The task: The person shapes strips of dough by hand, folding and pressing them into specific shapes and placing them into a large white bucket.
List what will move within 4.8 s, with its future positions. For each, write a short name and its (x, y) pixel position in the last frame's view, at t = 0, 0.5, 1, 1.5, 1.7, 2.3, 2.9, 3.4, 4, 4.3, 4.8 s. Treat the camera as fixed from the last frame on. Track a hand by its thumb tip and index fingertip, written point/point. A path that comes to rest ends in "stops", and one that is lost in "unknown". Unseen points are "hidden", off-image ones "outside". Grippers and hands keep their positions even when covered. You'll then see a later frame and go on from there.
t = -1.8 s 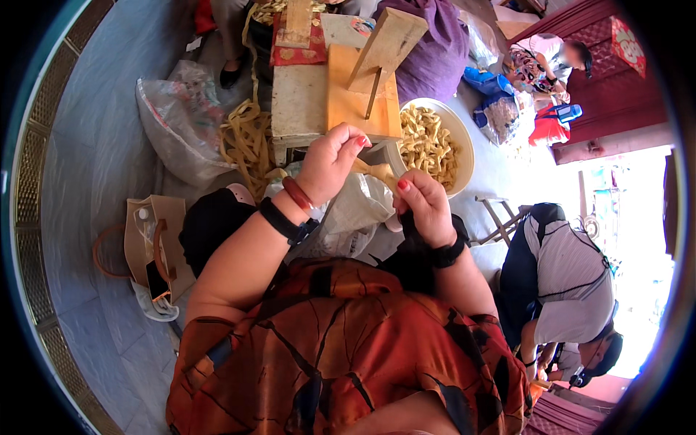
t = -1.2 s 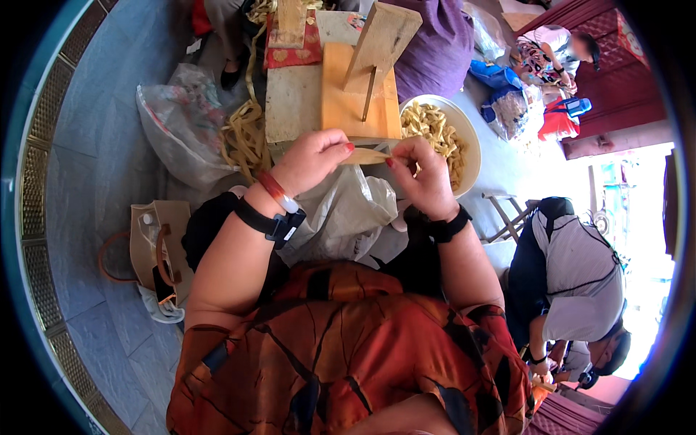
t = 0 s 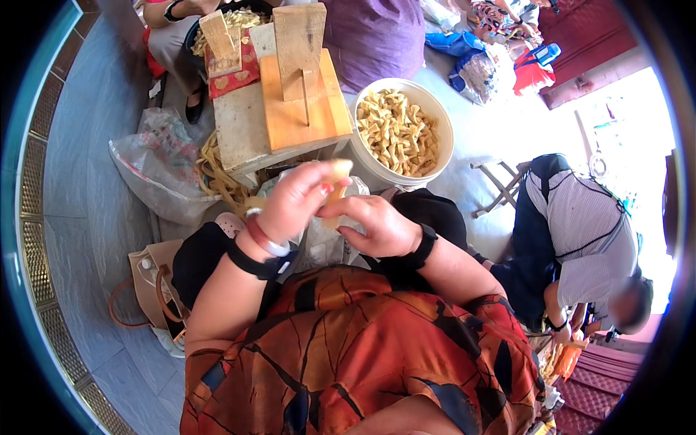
flat yellow dough strip: (337, 185) (354, 196) (348, 188) (350, 179) (330, 186) (319, 167) (311, 141) (347, 172) (349, 196) (353, 192) (350, 177)
left hand: (326, 188)/(344, 169) (347, 197)/(352, 176) (342, 195)/(350, 190) (343, 180)/(348, 175) (313, 153)/(317, 156) (302, 164)/(298, 175) (297, 136)/(293, 145) (329, 182)/(340, 190) (351, 206)/(356, 186) (347, 195)/(356, 181) (347, 184)/(353, 175)
right hand: (344, 223)/(332, 213) (357, 173)/(351, 173) (365, 188)/(358, 181) (352, 195)/(359, 193) (359, 198)/(359, 216) (345, 166)/(346, 158) (388, 124)/(386, 104) (400, 158)/(393, 144) (359, 182)/(355, 177) (360, 190)/(351, 176) (368, 198)/(364, 187)

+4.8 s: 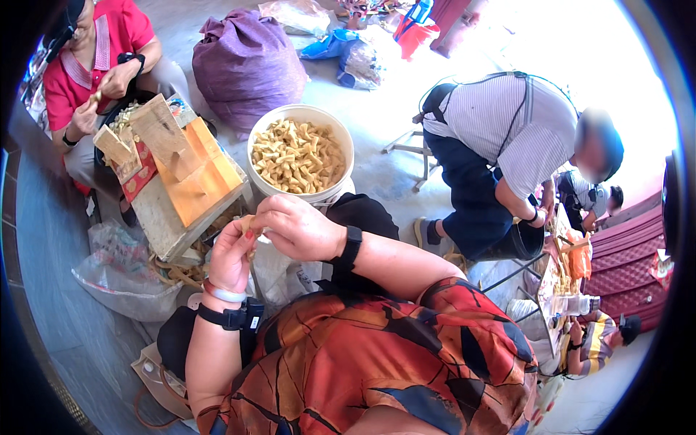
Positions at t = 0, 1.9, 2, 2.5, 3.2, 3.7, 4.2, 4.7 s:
flat yellow dough strip: (249, 224) (228, 234) (224, 219) (190, 193) (224, 232) (259, 240) (246, 225) (233, 239)
left hand: (251, 230)/(255, 221) (210, 221)/(210, 222) (205, 218)/(207, 228) (182, 193)/(181, 200) (225, 237)/(231, 222) (262, 246)/(252, 228) (244, 232)/(247, 221) (205, 220)/(213, 217)
right hand: (271, 234)/(260, 227) (252, 228)/(253, 221) (245, 209)/(239, 201) (250, 150)/(247, 144) (268, 247)/(250, 249) (257, 220)/(252, 221) (263, 227)/(255, 218) (257, 236)/(267, 248)

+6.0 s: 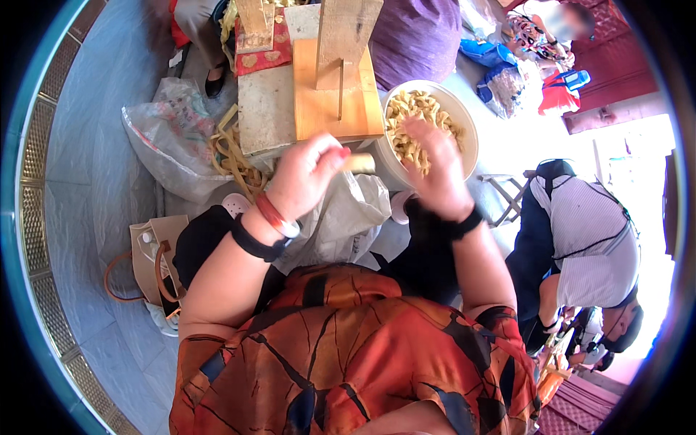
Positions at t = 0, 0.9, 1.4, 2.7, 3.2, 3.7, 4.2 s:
flat yellow dough strip: (358, 163) (304, 178) (371, 204) (351, 204) (339, 127) (364, 155) (356, 175)
left hand: (342, 149)/(340, 155) (357, 208)/(369, 198) (360, 204)/(370, 190) (347, 172)/(350, 165) (320, 112)/(317, 126) (355, 142)/(350, 144) (360, 168)/(361, 181)
right hand: (412, 157)/(408, 132) (366, 215)/(360, 211) (373, 194)/(366, 182) (359, 215)/(367, 201) (371, 131)/(371, 124) (425, 141)/(422, 114) (414, 179)/(403, 162)

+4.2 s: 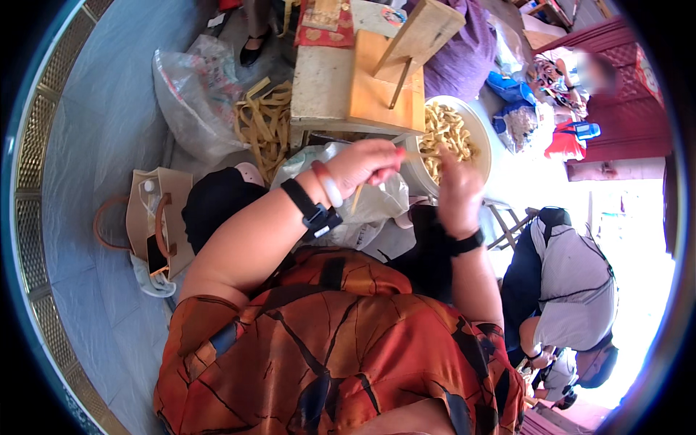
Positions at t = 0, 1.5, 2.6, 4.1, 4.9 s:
left hand: (401, 153)/(399, 165) (401, 169)/(403, 164) (390, 128)/(389, 129) (391, 166)/(388, 177) (404, 169)/(405, 169)
right hand: (441, 176)/(436, 158) (409, 175)/(415, 165) (415, 164)/(419, 157) (463, 166)/(463, 156) (453, 157)/(451, 152)

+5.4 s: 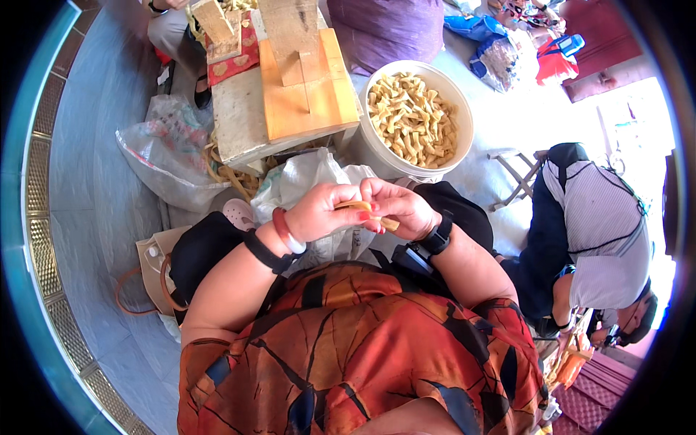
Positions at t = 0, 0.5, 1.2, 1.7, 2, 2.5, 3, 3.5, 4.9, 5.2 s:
flat yellow dough strip: (355, 207) (334, 172) (296, 155) hidden hidden hidden hidden hidden hidden hidden
long yellow dough strip: hidden hidden hidden hidden hidden hidden hidden hidden (229, 149) (171, 147)
white woven sack: (321, 185) (321, 185) (321, 185) (290, 210) (313, 217) (306, 220) (323, 199) (318, 198) (319, 210) (312, 194)
left hand: (369, 215)/(366, 216) (339, 183)/(349, 186) (301, 180)/(302, 175) (335, 233)/(324, 226) (323, 226)/(316, 220) (227, 202)/(227, 190) (232, 200)/(232, 191) (266, 185)/(265, 176) (238, 159)/(239, 156) (157, 137)/(158, 122)
right hand: (373, 205)/(371, 203) (429, 132)/(431, 122) (331, 154)/(325, 147) (333, 180)/(332, 176) (348, 214)/(337, 196) (346, 214)/(337, 200) (343, 221)/(342, 205) (341, 217)/(345, 208) (339, 212)/(343, 206) (329, 208)/(334, 203)

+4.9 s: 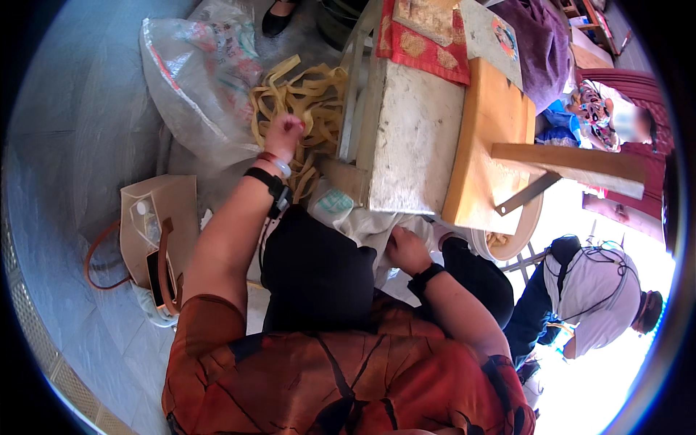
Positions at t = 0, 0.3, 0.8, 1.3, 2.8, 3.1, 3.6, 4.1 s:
long yellow dough strip: (291, 109) (274, 118) outside (501, 407) (431, 377) (432, 381) (475, 331) (434, 331)
white woven sack: (364, 226) (376, 217) (376, 293) stops
left hand: (297, 127)/(300, 123) (255, 86)/(270, 57) unknown
right hand: (388, 241)/(393, 236) (389, 241)/(394, 237) (411, 426)/(419, 402) (514, 340)/(499, 325) (446, 392)/(443, 387) (446, 390)/(448, 398) (444, 360)/(453, 363) (453, 315)/(462, 319)

